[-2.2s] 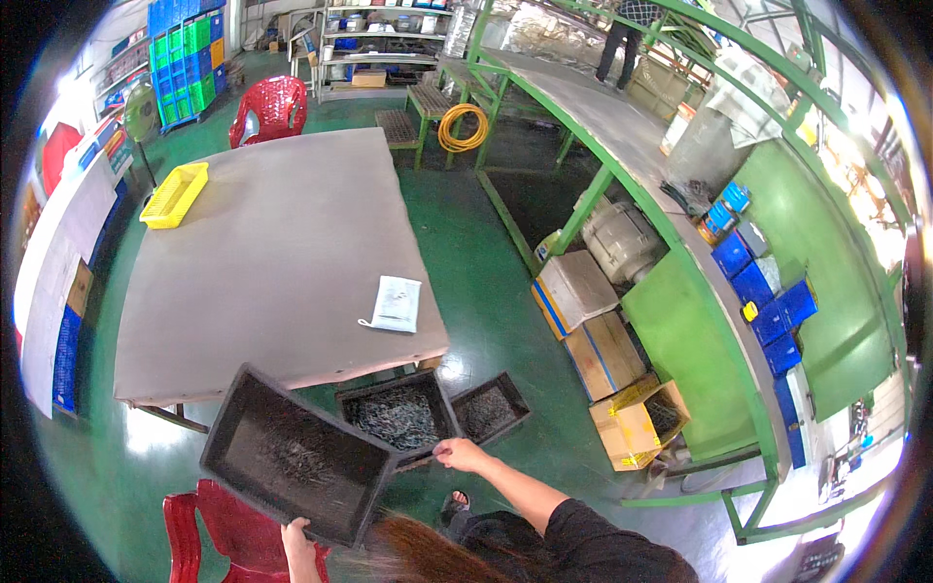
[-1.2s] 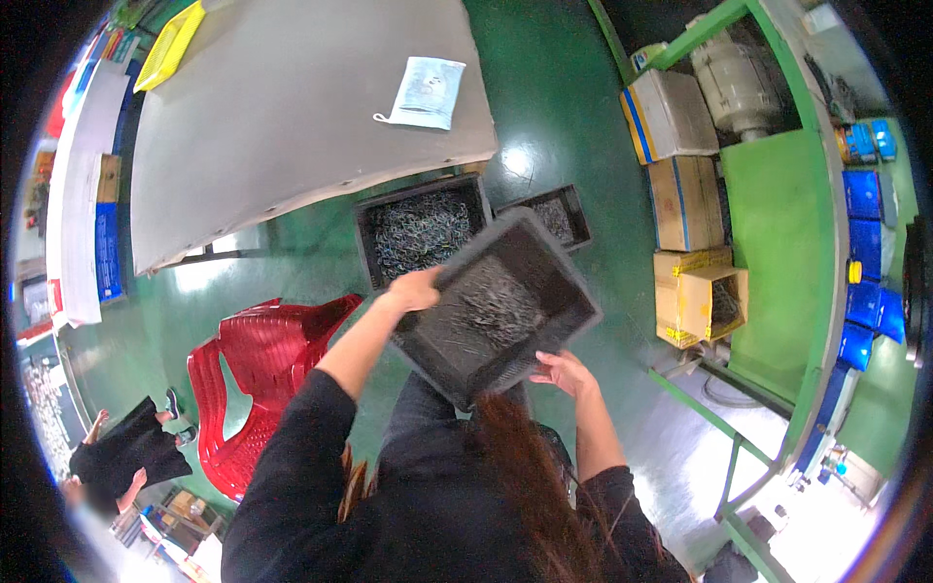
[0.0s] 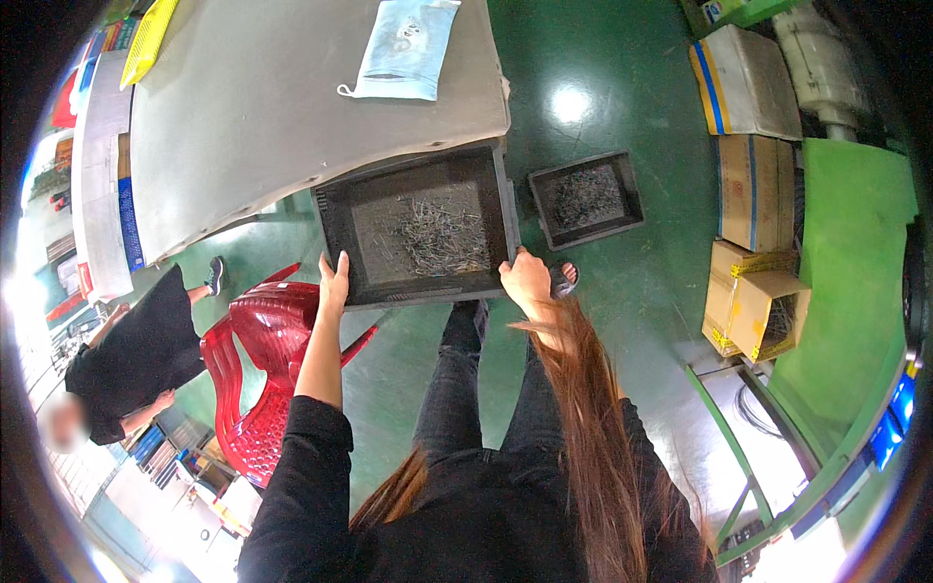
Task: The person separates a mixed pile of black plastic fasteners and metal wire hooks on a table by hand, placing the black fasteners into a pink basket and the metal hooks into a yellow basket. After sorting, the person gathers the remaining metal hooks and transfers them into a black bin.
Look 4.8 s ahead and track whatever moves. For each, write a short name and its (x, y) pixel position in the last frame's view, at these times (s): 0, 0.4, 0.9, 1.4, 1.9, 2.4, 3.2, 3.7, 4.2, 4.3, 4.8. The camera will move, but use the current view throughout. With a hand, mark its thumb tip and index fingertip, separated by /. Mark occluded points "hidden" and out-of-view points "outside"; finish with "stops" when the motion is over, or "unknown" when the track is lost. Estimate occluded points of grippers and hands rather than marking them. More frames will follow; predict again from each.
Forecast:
large black bin with metal hooks: (415, 229) (431, 227) (422, 228) (490, 192) (490, 192) (490, 192) (490, 192) (490, 192) (490, 192) hidden hidden
black bin with small metal parts: (586, 200) (586, 200) (586, 200) (589, 192) (594, 187) (534, 100) hidden hidden hidden hidden hidden
left hand: (342, 255)/(321, 250) (350, 278)/(334, 257) (331, 274)/(319, 264) (445, 123)/(442, 92) (416, 162)/(412, 126) (437, 170)/(436, 129) (488, 122)/(495, 85) (422, 445)/(415, 436) (361, 545)/(358, 538) (352, 544)/(349, 536) (438, 539)/(443, 535)
right hand: (507, 264)/(519, 265) (519, 266)/(534, 258) (488, 270)/(509, 258) (630, 213)/(648, 205) (641, 192)/(650, 180) (574, 111)/(587, 98) (592, 244)/(585, 245) outside unknown

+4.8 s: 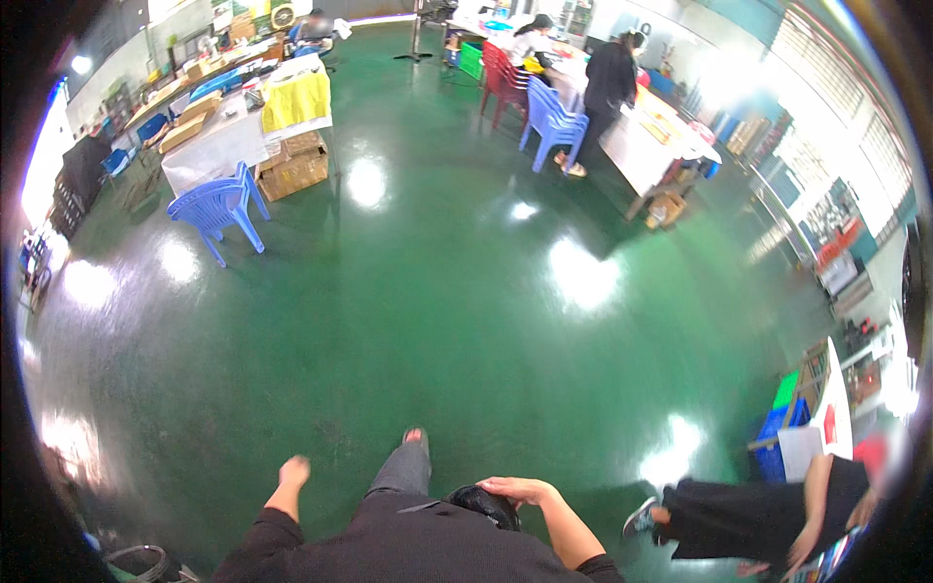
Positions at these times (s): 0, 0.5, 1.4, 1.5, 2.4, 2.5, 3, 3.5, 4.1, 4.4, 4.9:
left hand: (311, 466)/(311, 465) (427, 210)/(428, 212) (396, 130)/(394, 134) (408, 101)/(407, 105) (416, 70)/(414, 72) (440, 63)/(438, 65) (484, 79)/(484, 85) (579, 110)/(580, 114) (658, 148)/(660, 153) (700, 164)/(701, 166) (737, 183)/(738, 185)
right hand: (487, 485)/(481, 487) (497, 239)/(488, 255) (478, 96)/(481, 101) (478, 92)/(481, 97) (457, 79)/(457, 83) (461, 82)/(461, 86) (482, 110)/(481, 114) (553, 143)/(550, 147) (654, 212)/(652, 211) (725, 216)/(723, 217) (731, 248)/(730, 250)

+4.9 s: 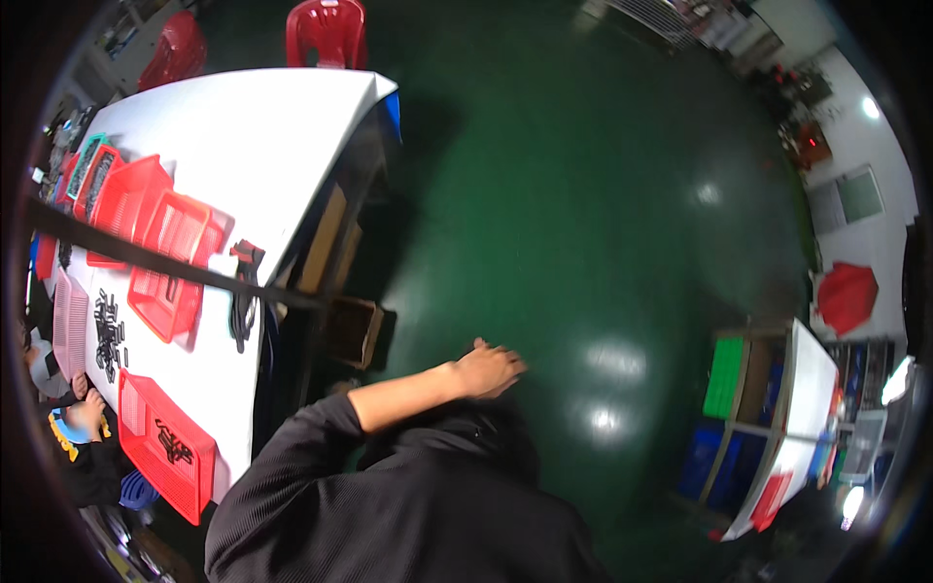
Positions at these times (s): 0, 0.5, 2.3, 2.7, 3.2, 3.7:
left hand: (508, 383)/(516, 370) (448, 129)/(447, 128) (212, 39)/(209, 44) (149, 99)/(146, 104) (156, 117)/(156, 122) (143, 132)/(142, 138)
right hand: (541, 512)/(541, 516) (580, 83)/(576, 83) (193, 50)/(193, 52) (130, 143)/(124, 151) (122, 180)/(117, 187) (125, 153)/(121, 158)

